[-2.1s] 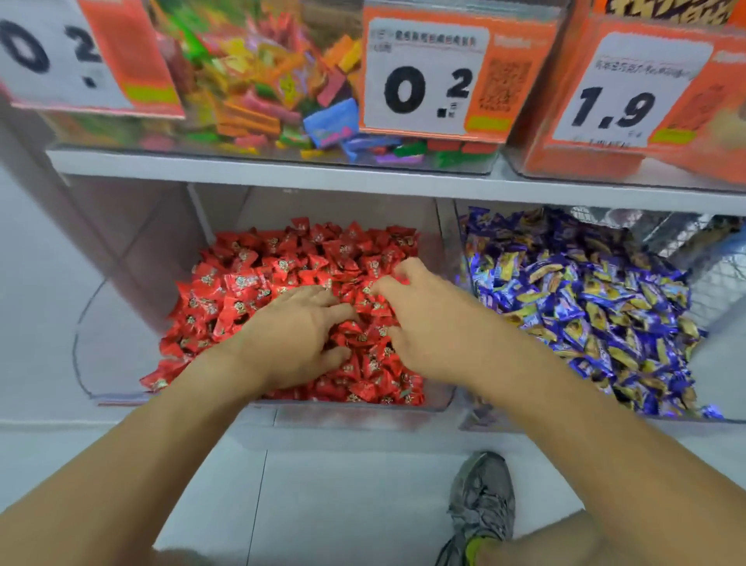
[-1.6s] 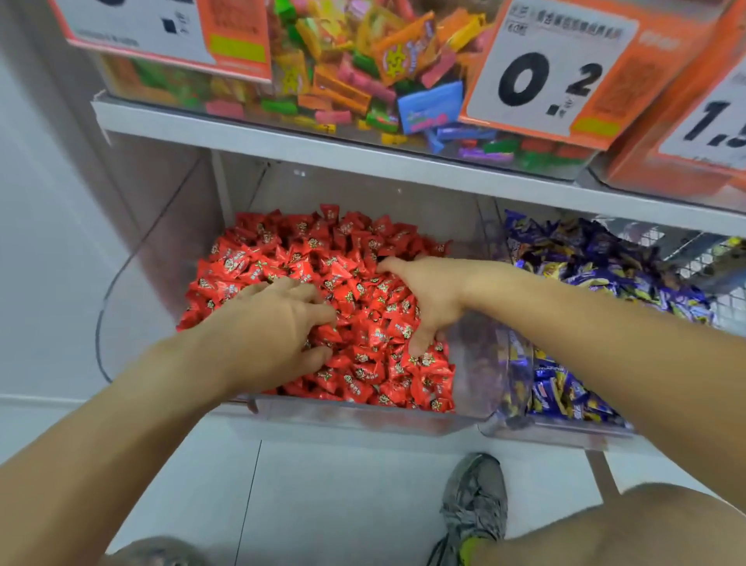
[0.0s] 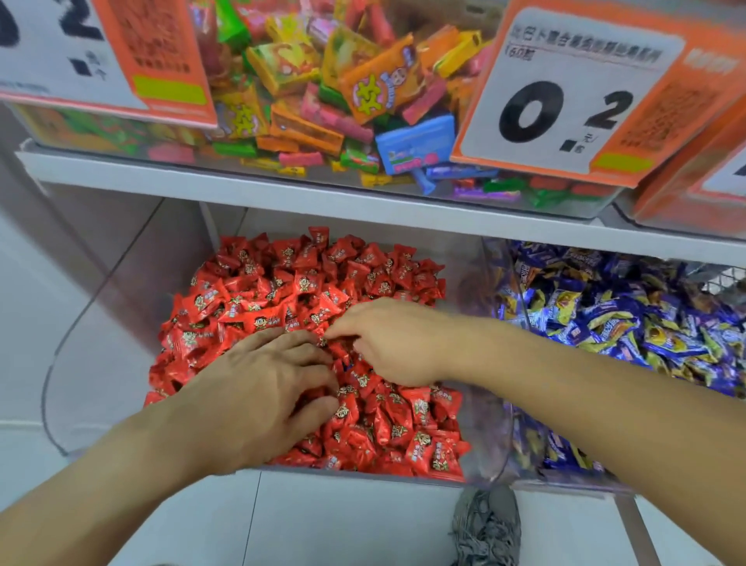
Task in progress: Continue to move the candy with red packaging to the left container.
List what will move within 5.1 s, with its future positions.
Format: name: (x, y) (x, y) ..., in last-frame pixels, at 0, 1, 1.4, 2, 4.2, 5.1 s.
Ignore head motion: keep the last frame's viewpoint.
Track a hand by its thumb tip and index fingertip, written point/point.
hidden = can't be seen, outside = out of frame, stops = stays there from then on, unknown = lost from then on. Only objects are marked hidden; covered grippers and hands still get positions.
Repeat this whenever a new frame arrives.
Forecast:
purple and yellow wrapped candy: hidden (360, 316) (310, 328) (289, 326) hidden hidden
purple and yellow wrapped candy: hidden hidden hidden (371, 265) (277, 311) (275, 306)
left hand: (341, 398)/(340, 392) (349, 370)/(333, 356) (326, 336)/(292, 358) (316, 314)/(284, 355) (298, 301)/(290, 307) (302, 296)/(298, 302)
right hand: (366, 347)/(327, 337) (358, 329)/(364, 312) (355, 309)/(333, 292) (405, 315)/(366, 284) (359, 296)/(357, 261) (354, 313)/(402, 293)

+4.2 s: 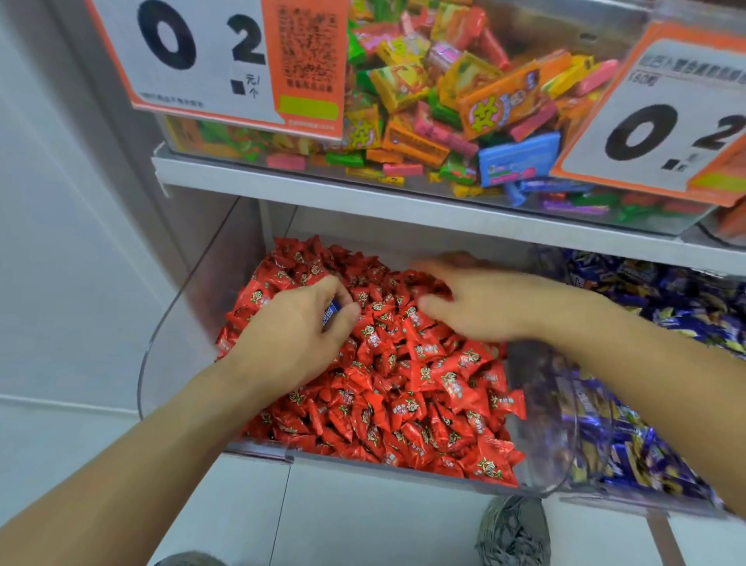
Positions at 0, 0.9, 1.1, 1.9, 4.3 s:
left hand: (357, 302)/(349, 309) (361, 298)/(356, 303) (359, 297)/(358, 303) (304, 325)/(275, 318) (292, 380)/(261, 358)
right hand: (414, 301)/(409, 267) (408, 317)/(450, 300) (371, 300)/(391, 279) (324, 274)/(313, 252) (313, 332)/(364, 338)

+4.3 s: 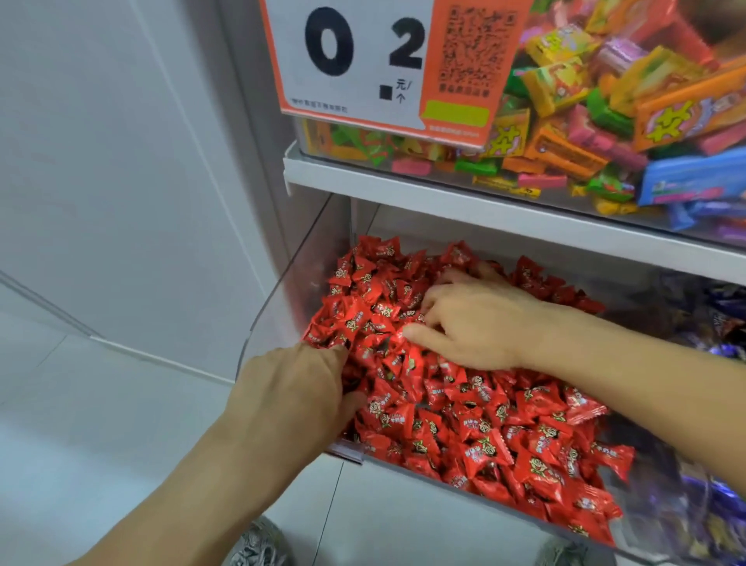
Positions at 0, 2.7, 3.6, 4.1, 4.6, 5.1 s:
purple and yellow wrapped candy: hidden (380, 341) (289, 384) (398, 444) outside hidden
purple and yellow wrapped candy: hidden hidden (235, 381) (339, 416) outside hidden
left hand: (373, 380)/(344, 353) (378, 320)/(358, 345) (288, 345)/(270, 392) (398, 404)/(381, 429) outside outside
right hand: (398, 335)/(444, 346) (392, 394)/(368, 320) (364, 405)/(337, 382) (393, 488)/(378, 423) outside outside

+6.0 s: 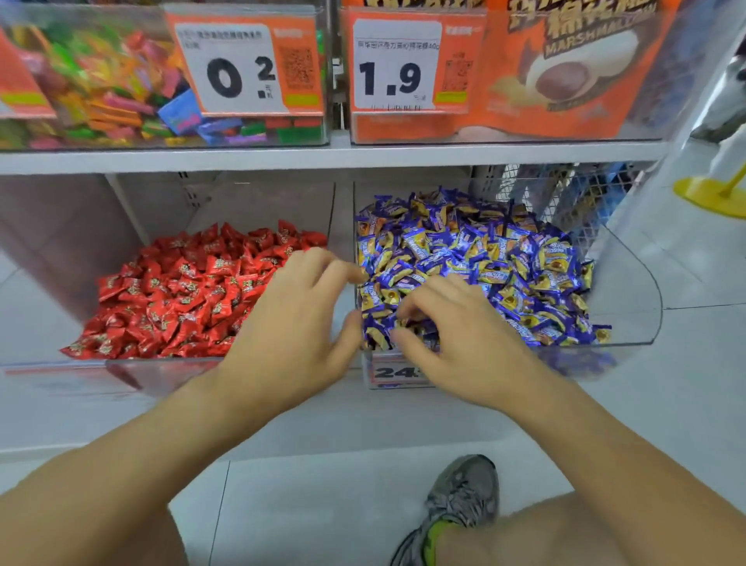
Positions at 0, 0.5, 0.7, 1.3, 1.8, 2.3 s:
clear bin of red candies: (192, 301) (195, 294) (205, 285) (233, 274) stops
clear bin of purple candies: (480, 286) (480, 286) (480, 286) (480, 286) (476, 282) (460, 245)
left hand: (356, 312)/(358, 280) (196, 361)/(181, 362) (220, 339)/(210, 338) (252, 327)/(239, 309) (427, 363)/(422, 354) (419, 288)/(418, 269)
right hand: (398, 329)/(405, 322) (268, 363)/(260, 348) (291, 314)/(277, 305) (294, 298)/(290, 280) (522, 364)/(530, 357) (507, 287)/(502, 273)

